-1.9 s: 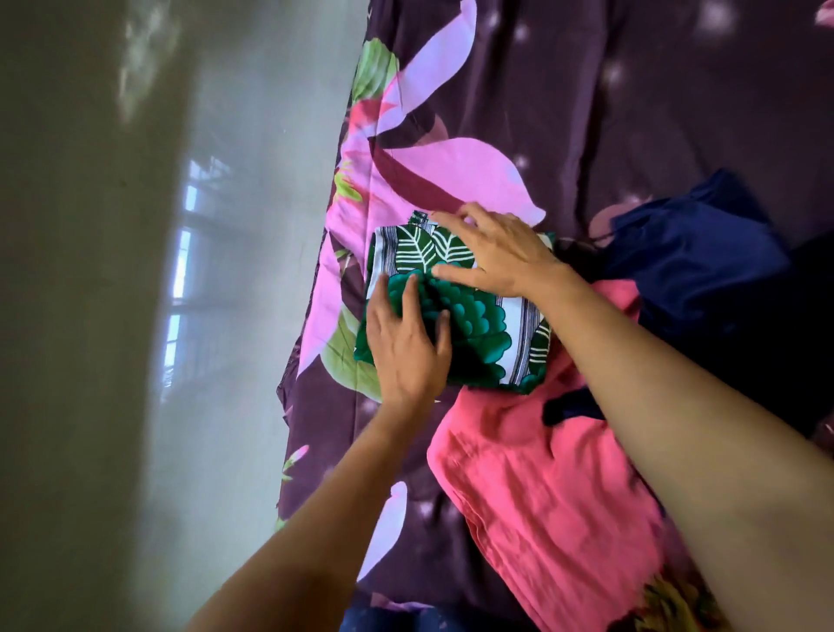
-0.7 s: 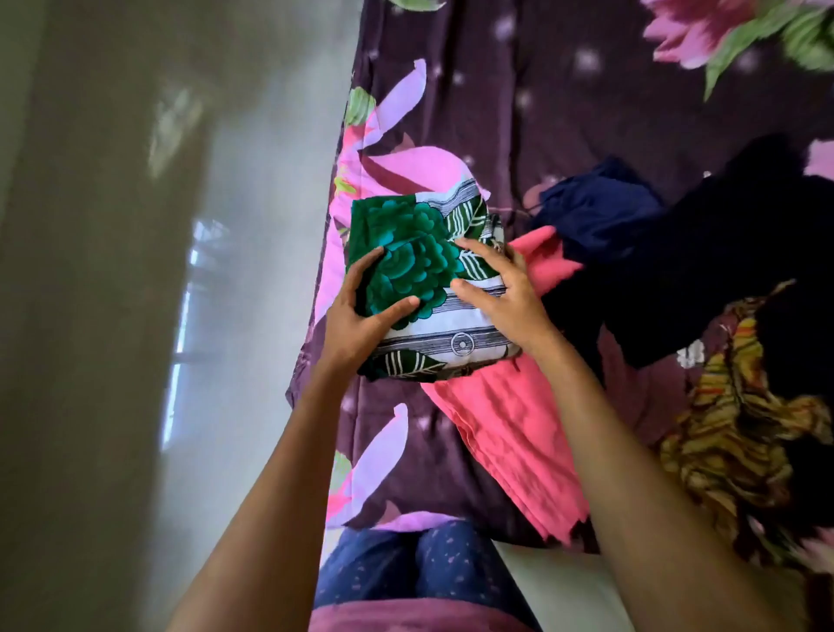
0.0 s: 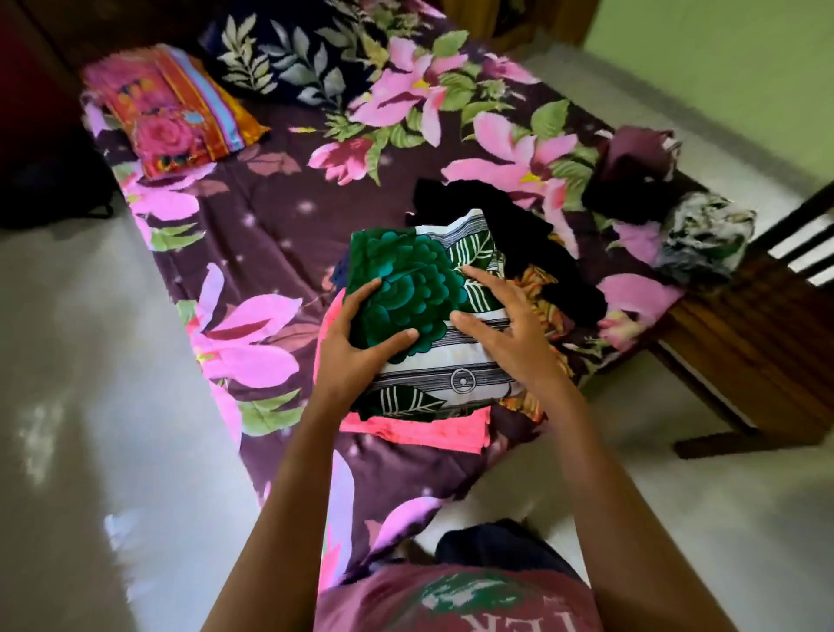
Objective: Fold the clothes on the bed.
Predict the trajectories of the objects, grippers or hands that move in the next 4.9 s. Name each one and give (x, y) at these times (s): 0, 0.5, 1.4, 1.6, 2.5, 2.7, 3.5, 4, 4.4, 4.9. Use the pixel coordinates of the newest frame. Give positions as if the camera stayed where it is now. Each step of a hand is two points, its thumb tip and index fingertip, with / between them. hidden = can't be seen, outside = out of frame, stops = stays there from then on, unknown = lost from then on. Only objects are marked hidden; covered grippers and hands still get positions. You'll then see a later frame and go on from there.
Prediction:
green and white floral cloth: (424, 317) (746, 318) (827, 240) (805, 224) (716, 234) stops
left hand: (428, 336)/(396, 282) (771, 330)/(745, 263) outside outside/(821, 171) (738, 241)/(711, 214) (740, 235)/(713, 212) (612, 226)/(597, 228) (529, 268)/(516, 269) (514, 258)/(504, 263) (507, 264)/(502, 269)
right hand: (459, 315)/(471, 268) (822, 320)/outside outside outside (744, 227)/(751, 214) (747, 227)/(752, 214) (630, 224)/(616, 220) (552, 262)/(545, 260) (532, 253)/(529, 253) (526, 256)/(526, 241)

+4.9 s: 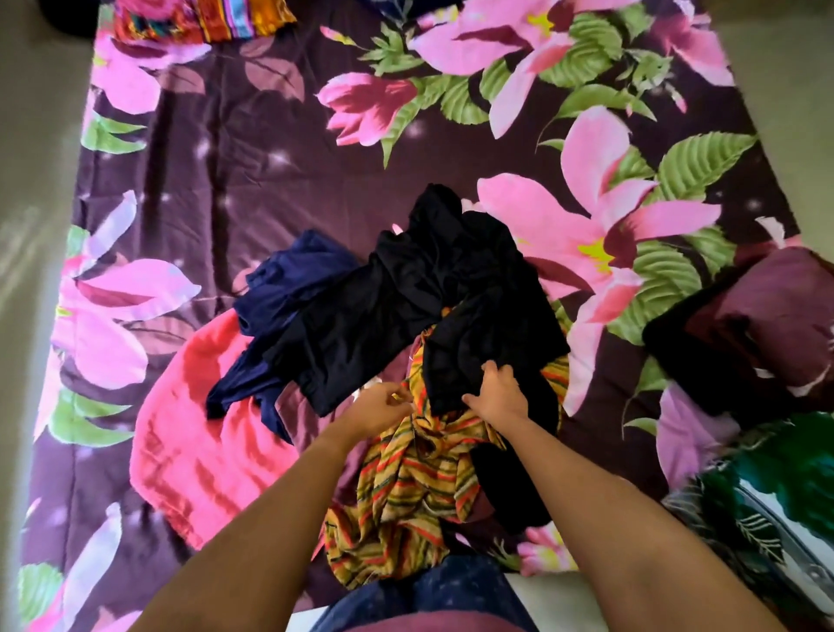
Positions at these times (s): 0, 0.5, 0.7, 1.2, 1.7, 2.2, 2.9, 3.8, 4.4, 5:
black pants: (437, 300) (443, 315) (449, 310) (455, 342) (400, 354) (347, 277) (467, 228) (483, 127) (494, 215) (482, 224)
left hand: (412, 406)/(409, 403) (413, 383)/(410, 382) (430, 356)/(425, 368) (405, 352)/(417, 356) (355, 365)/(335, 278) (93, 20)/outside unknown
right hand: (464, 395)/(486, 367) (492, 383)/(495, 367) (451, 381)/(447, 370) (496, 343)/(472, 359) (401, 310)/(380, 281) (349, 309)/(346, 255) unknown

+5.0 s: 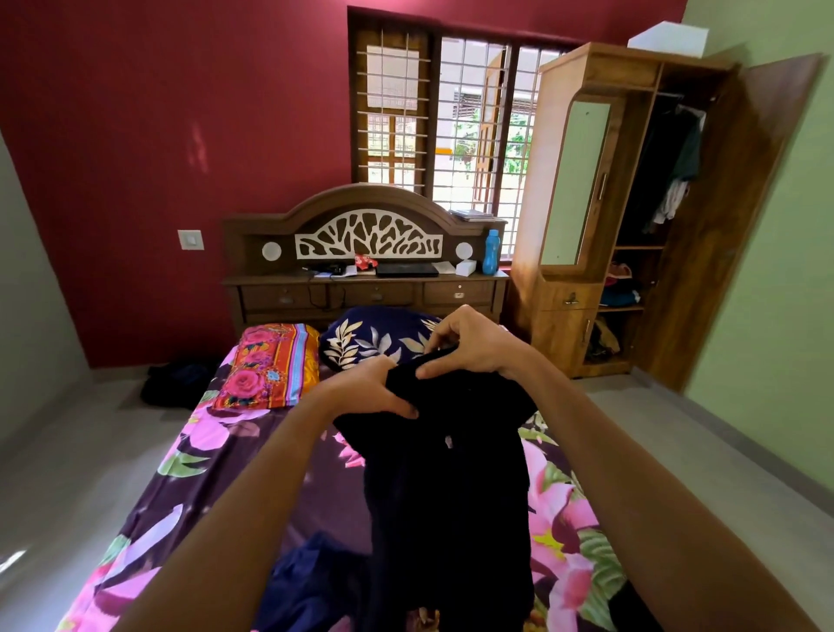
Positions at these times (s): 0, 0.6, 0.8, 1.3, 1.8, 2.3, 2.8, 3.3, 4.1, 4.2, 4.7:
black pants: (446, 482) (431, 420) (448, 348) (443, 103) (491, 217) (432, 228) (431, 260) (434, 265) (376, 222) (377, 258) (383, 524)
left hand: (418, 419)/(412, 402) (354, 289)/(337, 274) (333, 189)/(324, 175) outside (464, 35)/(482, 19) (397, 14)/outside (370, 115)/(383, 101) (358, 141)/(375, 143) (326, 186)/(334, 183) (325, 232)/(334, 230) (338, 609)/(338, 605)
right hand: (417, 371)/(421, 362) (504, 317)/(502, 295) (527, 219)/(525, 210) outside (493, 16)/outside (482, 65)/(465, 91) (476, 111)/(473, 95) (480, 126)/(474, 116) (430, 191)/(427, 183) (428, 231)/(426, 226) (446, 591)/(438, 574)

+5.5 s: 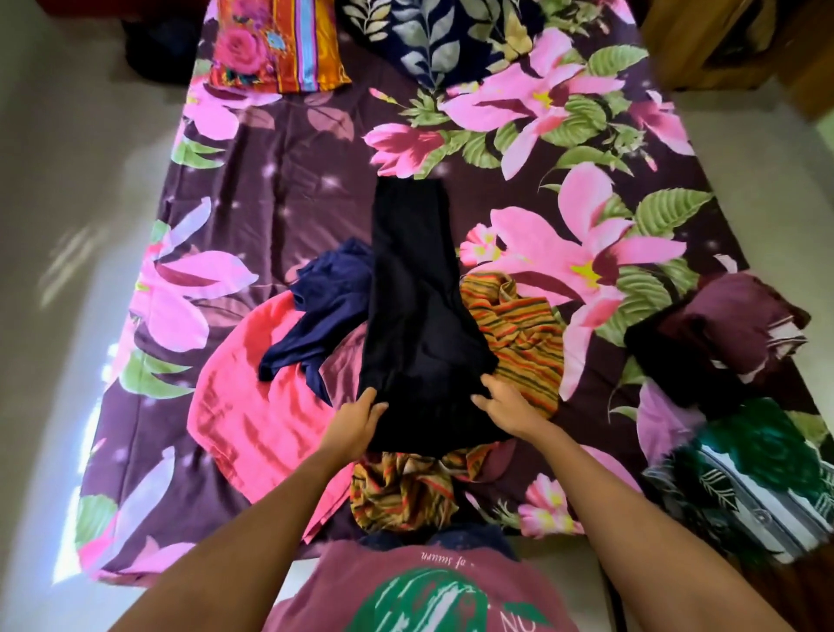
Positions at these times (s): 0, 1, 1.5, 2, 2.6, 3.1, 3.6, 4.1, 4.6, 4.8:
black pants: (424, 332) (415, 304) (412, 297) (415, 267) (426, 344) (423, 331) (422, 334) (421, 332) (429, 335) (435, 364)
left hand: (382, 397)/(370, 399) (380, 422)/(387, 369) (367, 386)/(391, 359) (360, 324)/(392, 301) (374, 392)/(373, 386) (396, 391)/(400, 366) (411, 412)/(409, 367) (412, 415)/(407, 365) (401, 400)/(419, 374) (403, 424)/(406, 410)
right hand: (472, 393)/(480, 375) (470, 396)/(439, 357) (474, 381)/(447, 351) (497, 313)/(459, 305) (489, 380)/(472, 367) (463, 355)/(454, 340) (443, 409)/(441, 359) (454, 384)/(435, 354) (477, 370)/(446, 369) (486, 386)/(471, 394)

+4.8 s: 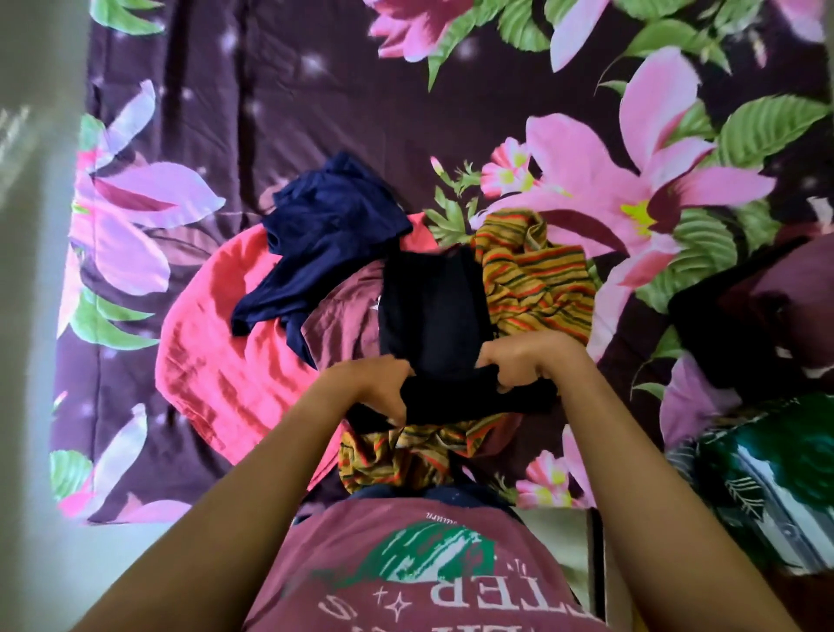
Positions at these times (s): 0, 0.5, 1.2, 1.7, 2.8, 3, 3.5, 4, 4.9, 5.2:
black pants: (440, 349) (444, 362) (444, 355) (444, 361) (411, 367) (418, 377) (528, 407) (732, 490) (758, 474) (783, 476)
left hand: (397, 424)/(402, 404) (399, 346)/(406, 323) (423, 392)/(412, 400) (437, 394)/(425, 403) (410, 385)/(373, 341) (411, 395)/(377, 340) (538, 451)/(540, 363) outside (802, 513)/(816, 454) (793, 486)/(792, 454)
right hand: (503, 386)/(483, 389) (491, 325)/(465, 313) (406, 308)/(418, 283) (420, 329)/(412, 283) (423, 361)/(421, 320) (428, 370)/(427, 328) (579, 440)/(607, 393) outside outside outside

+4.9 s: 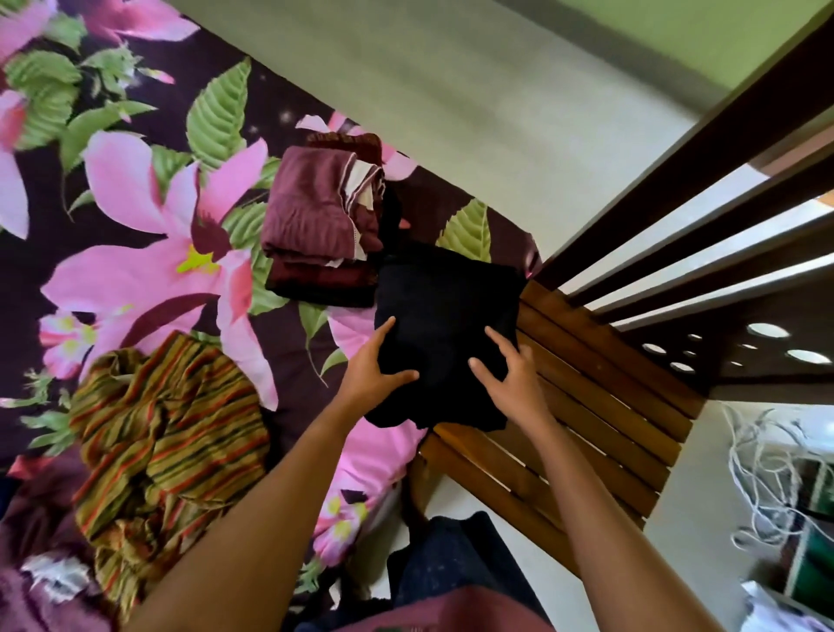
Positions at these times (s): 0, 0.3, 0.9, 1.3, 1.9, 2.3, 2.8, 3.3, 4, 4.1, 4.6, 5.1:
black pants: (443, 336) (442, 328) (458, 325) (458, 325) (458, 325) hidden hidden hidden hidden hidden hidden hidden
maroon garment with white patch: (52, 554) (52, 554) (52, 554) (52, 554) (76, 570) (55, 581) outside outside hidden hidden outside outside
left hand: (417, 373)/(394, 318) (374, 374)/(362, 348) outside outside outside outside outside unknown
right hand: (471, 361)/(483, 329) (441, 360)/(454, 329) (138, 622)/(150, 573) outside outside outside outside unknown

